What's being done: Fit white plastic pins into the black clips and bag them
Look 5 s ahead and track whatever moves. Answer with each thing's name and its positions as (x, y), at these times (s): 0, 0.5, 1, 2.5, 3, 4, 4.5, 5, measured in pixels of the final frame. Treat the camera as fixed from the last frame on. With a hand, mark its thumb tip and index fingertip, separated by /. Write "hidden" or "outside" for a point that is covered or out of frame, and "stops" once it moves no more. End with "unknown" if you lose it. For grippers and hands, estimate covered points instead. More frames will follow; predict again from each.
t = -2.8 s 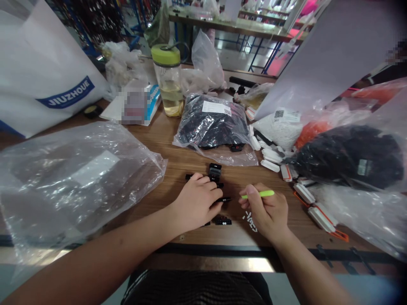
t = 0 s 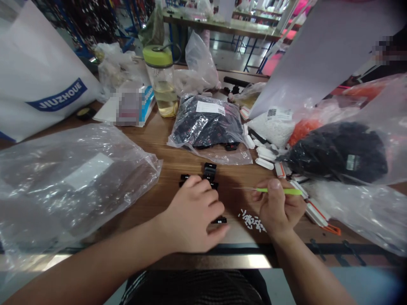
green-handled pick tool: (273, 191) (273, 192) (251, 192) (249, 193) (247, 192) (280, 169) (275, 167) (273, 167)
black plastic clip: (219, 220) (218, 208) (218, 198) (217, 198) (217, 198) hidden hidden hidden
bunch of black clips: (209, 172) (209, 172) (209, 172) (209, 172) (209, 172) (214, 181) (137, 184) (95, 174)
left hand: (224, 214)/(213, 209) (217, 210)/(213, 209) (216, 201)/(213, 202) (215, 201)/(212, 202) (215, 201)/(212, 202) (217, 185)/(216, 182) (150, 180)/(151, 173) (182, 190)/(176, 167)
right hand: (270, 181)/(254, 189) (271, 183)/(256, 191) (241, 186)/(234, 195) (240, 188)/(234, 197) (240, 185)/(235, 195) (277, 158)/(265, 166) (272, 158)/(261, 165) (271, 157)/(260, 165)

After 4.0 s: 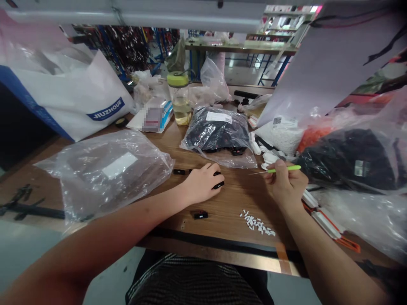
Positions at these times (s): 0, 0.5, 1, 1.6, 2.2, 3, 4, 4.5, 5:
green-handled pick tool: (280, 170) (276, 169) (275, 169) (276, 167) (279, 167) (265, 174) (258, 182) stops
bunch of black clips: (217, 179) (154, 172) (128, 159) stops
black plastic clip: hidden hidden hidden hidden hidden hidden (224, 162) (212, 193) (212, 197)
left hand: (222, 184)/(221, 182) (164, 174)/(165, 169) (189, 185)/(185, 165) (162, 175)/(162, 167) (150, 183)/(151, 170) (216, 153)/(220, 147) (222, 167)/(233, 157) (213, 200)/(222, 191) (217, 200)/(216, 196)
right hand: (277, 160)/(267, 168) (273, 160)/(264, 168) (272, 160)/(263, 168) (271, 159)/(265, 167) (276, 158)/(267, 166) (255, 175)/(260, 169) (257, 172)/(258, 170) (255, 171)/(257, 170) (259, 170)/(257, 171)

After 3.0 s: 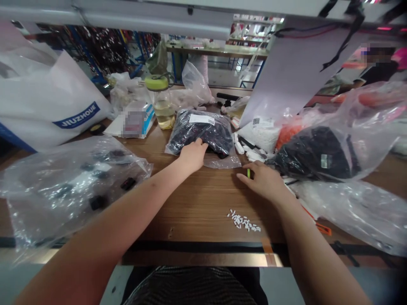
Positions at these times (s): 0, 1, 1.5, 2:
green-handled pick tool: (249, 173) (243, 180) stops
black plastic clip: hidden (209, 164) (199, 197) (199, 201)
left hand: (201, 156)/(205, 150) (207, 169)/(218, 159) (200, 204)/(208, 193) (204, 203)/(203, 199)

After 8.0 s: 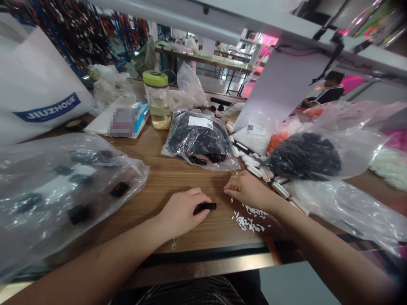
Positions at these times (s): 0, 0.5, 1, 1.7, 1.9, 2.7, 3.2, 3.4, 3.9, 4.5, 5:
green-handled pick tool: (237, 177) (237, 177) (237, 177) (237, 177) (237, 177) (237, 177) (237, 177) (240, 169) (240, 170) (245, 171) (245, 171)
right hand: (227, 191)/(226, 195) (227, 192)/(226, 196) (214, 205)/(216, 209) (215, 205)/(216, 209) (214, 205)/(215, 209) (213, 210)/(213, 216) (240, 180)/(238, 184) (241, 179)/(241, 185) (239, 184)/(238, 187) (212, 206)/(212, 209) (214, 213)/(212, 218)

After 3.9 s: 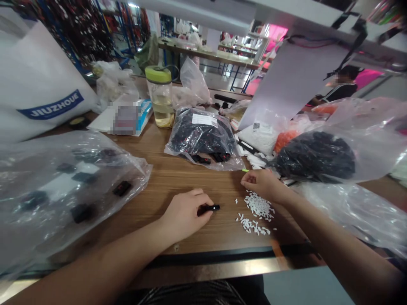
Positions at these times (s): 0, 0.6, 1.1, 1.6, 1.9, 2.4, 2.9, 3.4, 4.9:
black plastic clip: (203, 160) (203, 160) (203, 160) (204, 158) (207, 159) (197, 190) (204, 194) (208, 198) (206, 200)
left hand: (208, 211)/(211, 209) (207, 211)/(208, 212) (207, 211)/(211, 211) (211, 220)/(215, 213) (201, 189)/(207, 183) (199, 193)/(200, 193) (204, 197)/(203, 195) (206, 200)/(209, 198) (207, 203)/(209, 202)
right hand: (243, 185)/(242, 187) (215, 207)/(215, 211) (218, 215)/(215, 220) (208, 162)/(206, 161) (210, 165)/(210, 164) (206, 187)/(206, 191) (237, 198)/(242, 206) (239, 198)/(236, 201) (216, 197)/(217, 201)

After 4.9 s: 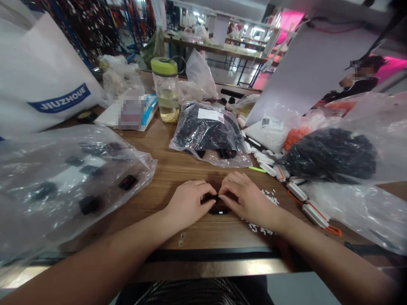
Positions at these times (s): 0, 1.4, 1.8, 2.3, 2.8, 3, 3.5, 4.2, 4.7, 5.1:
right hand: (222, 195)/(223, 198) (242, 198)/(242, 204) (243, 198)/(246, 204) (220, 196)/(220, 198) (222, 198)/(219, 201) (222, 198)/(218, 201) (218, 196)/(220, 203) (218, 196)/(220, 199) (224, 203)/(218, 205) (236, 161)/(232, 160)

